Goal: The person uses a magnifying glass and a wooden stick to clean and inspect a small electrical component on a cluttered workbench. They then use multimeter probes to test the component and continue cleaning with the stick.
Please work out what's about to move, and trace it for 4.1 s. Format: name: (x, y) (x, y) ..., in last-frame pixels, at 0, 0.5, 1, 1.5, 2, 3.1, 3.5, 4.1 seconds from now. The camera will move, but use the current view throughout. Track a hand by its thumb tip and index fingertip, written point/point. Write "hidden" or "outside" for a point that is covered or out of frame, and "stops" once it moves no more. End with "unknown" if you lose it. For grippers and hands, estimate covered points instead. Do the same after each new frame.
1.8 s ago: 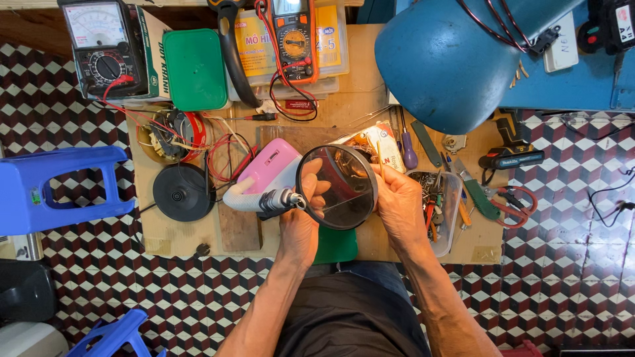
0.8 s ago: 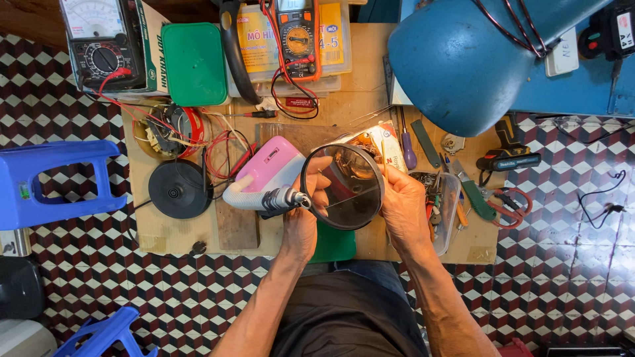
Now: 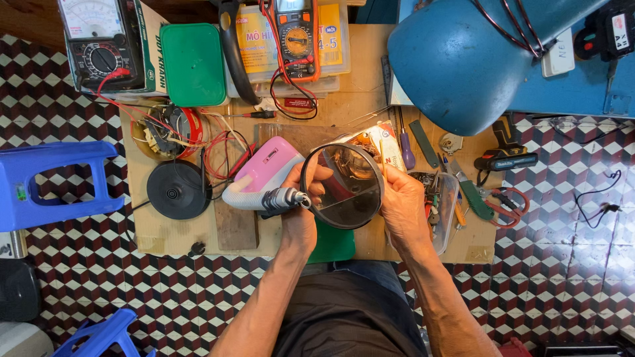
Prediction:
thin wooden stick: (382, 157) (382, 157) (383, 157) (382, 158) (388, 155) (405, 158) (395, 157) (428, 173)
left hand: (310, 176)/(322, 169) (299, 169)/(317, 169) (307, 182)/(316, 169) (307, 184)/(320, 175) (320, 189)/(328, 184) (320, 194)/(328, 185) (320, 195)/(330, 185) (318, 199)/(322, 182)
right hand: (368, 172)/(358, 172) (369, 172)/(358, 170) (366, 173)/(358, 171) (368, 171)/(358, 170) (379, 167)/(367, 164) (398, 167)/(380, 175) (383, 169)/(367, 171) (404, 183)/(388, 180)

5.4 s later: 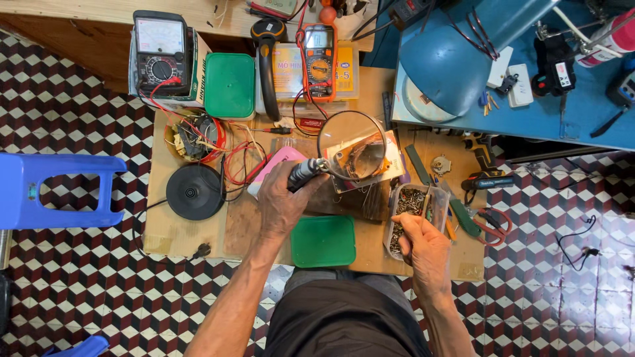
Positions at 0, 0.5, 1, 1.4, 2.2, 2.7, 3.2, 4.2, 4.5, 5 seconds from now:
gooseneck magnifying glass with pink base: (351, 146) (342, 121) (341, 132) stops
thin wooden stick: (426, 205) (390, 215) (361, 211) (358, 218) stops
red multimeter probe: (266, 10) (266, 10) (266, 10) (266, 10) (266, 10) (266, 10) (266, 10) (239, 55) (240, 73) (43, 43)
black multimeter probe: (264, 15) (264, 15) (264, 15) (264, 15) (264, 15) (264, 15) (264, 15) (245, 51) (236, 70) (32, 54)
left hand: (326, 179)/(306, 167) (323, 166)/(301, 162) (314, 244)/(309, 229) (239, 206)/(254, 194) (276, 94)/(271, 82) (274, 41)/(282, 51) (289, 28)/(292, 31) (146, 51)/(165, 49) (119, 104)/(137, 94) (183, 221)/(180, 212)
right hand: (408, 218)/(394, 221) (385, 236)/(378, 241) (368, 226)/(370, 212) (347, 259)/(347, 254) (295, 240)/(290, 244) (291, 232)/(288, 235) (280, 224)/(280, 225) (191, 224)/(201, 242) (187, 128)/(191, 129) outside

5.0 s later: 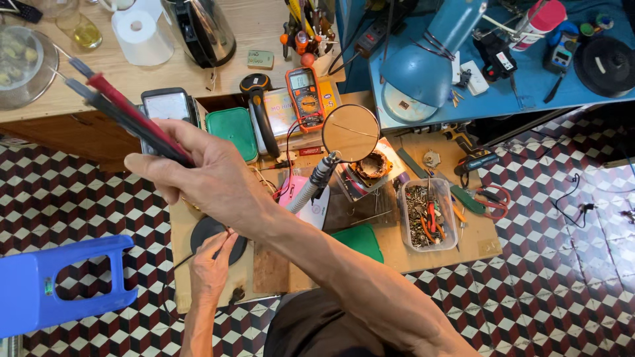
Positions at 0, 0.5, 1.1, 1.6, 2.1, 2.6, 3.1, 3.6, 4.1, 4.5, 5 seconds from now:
red multimeter probe: (129, 109) (341, 240) (374, 219) (372, 220) (359, 225) (356, 226) (355, 228) (353, 229) (353, 229) (351, 227) (346, 230)
black multimeter probe: (121, 119) (354, 238) (389, 213) (383, 210) (370, 212) (367, 211) (366, 212) (363, 215) (363, 214) (362, 214) (357, 214)
left hand: (234, 240)/(230, 233) (320, 260)/(322, 249) (340, 178)/(343, 175) (341, 179)/(346, 180) (348, 184)/(351, 181) (349, 183)/(353, 179) (347, 184)/(350, 182) (347, 181)/(350, 179) (346, 184)/(347, 181) stops
right hand: (137, 153)/(125, 132) (357, 249)/(345, 251) (382, 214)/(370, 211) (375, 200)/(365, 199) (363, 203)/(355, 203) (363, 202)/(353, 202) (361, 202)/(352, 204) stops

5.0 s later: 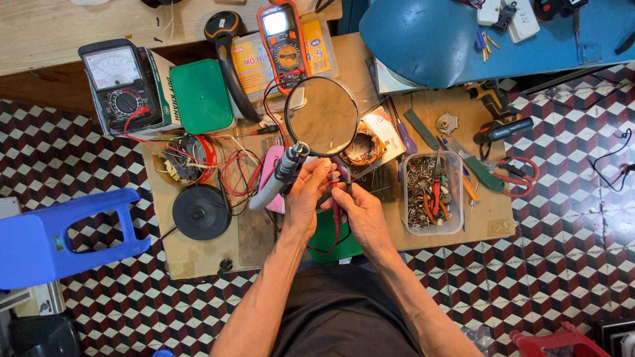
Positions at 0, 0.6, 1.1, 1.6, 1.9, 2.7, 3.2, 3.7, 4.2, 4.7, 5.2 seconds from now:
red multimeter probe: (335, 208) (335, 204) (329, 201) (331, 199) (330, 198) (328, 199) (326, 202) (321, 206) hidden hidden hidden
black multimeter probe: (349, 189) (349, 188) (367, 201) (358, 213) (345, 201) (345, 197) (344, 202) (339, 194) stops
right hand: (338, 190)/(328, 191) (336, 189)/(328, 191) (355, 195)/(358, 181) (359, 192)/(345, 188) (335, 188)/(335, 172) (334, 176)/(331, 159) (338, 177)/(331, 165) stops

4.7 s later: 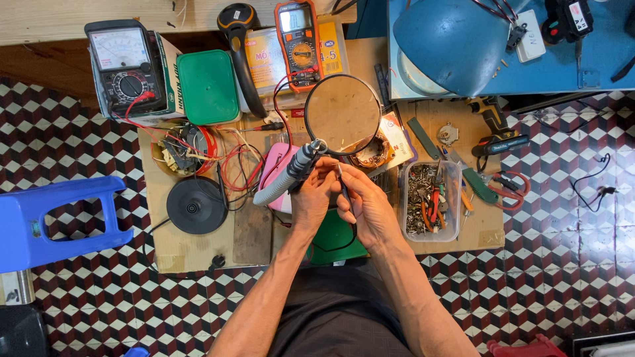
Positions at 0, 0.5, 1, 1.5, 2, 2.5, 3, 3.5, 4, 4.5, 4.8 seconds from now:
red multimeter probe: hidden hidden hidden hidden hidden (330, 193) (333, 188) (332, 189) (331, 191) (326, 209) (333, 214)
black multimeter probe: (345, 194) (348, 197) (348, 196) (349, 194) (348, 190) (348, 189) (354, 192) (356, 195) (357, 195) (363, 208) (409, 210)
left hand: (334, 174)/(334, 164) (336, 174)/(337, 163) (338, 170)/(338, 160) (337, 171)/(337, 159) (338, 171)/(339, 161) (333, 159)/(336, 157) (335, 154)/(335, 157) (335, 154)/(335, 156) (335, 155)/(337, 153) (325, 176)/(330, 172) (330, 184)/(338, 181)
right hand: (349, 174)/(337, 165) (350, 179)/(337, 168) (351, 177)/(338, 166) (352, 178)/(339, 165) (354, 177)/(340, 164) (353, 174)/(340, 161) (359, 177)/(346, 165) (362, 181)/(349, 172) (363, 182)/(349, 171) (369, 192)/(355, 181) (418, 193)/(403, 179)

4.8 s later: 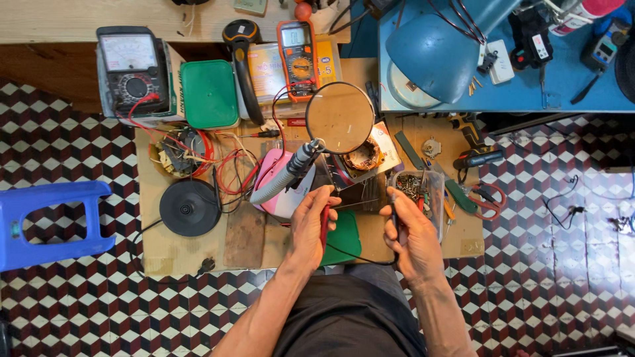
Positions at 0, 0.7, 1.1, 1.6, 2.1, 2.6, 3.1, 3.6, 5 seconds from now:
red multimeter probe: (324, 221) (340, 233) (343, 226) (343, 222) (346, 220) (344, 214) stops
black multimeter probe: (395, 218) (396, 201) (392, 198) (391, 193) stops
left hand: (323, 192)/(330, 191) (325, 202)/(329, 195) (328, 196)/(333, 191) (328, 195)/(334, 189) (337, 193)/(339, 187) (337, 187)/(339, 180) (338, 187)/(342, 179) (338, 189)/(342, 182) (342, 187)/(347, 183)
right hand: (403, 202)/(390, 190) (388, 175)/(375, 165) (384, 175)/(371, 162) (382, 171)/(371, 165) (381, 171)/(369, 165) (381, 175)/(370, 167) (382, 175)/(371, 166) (382, 173)/(371, 164) (382, 178)/(370, 170)

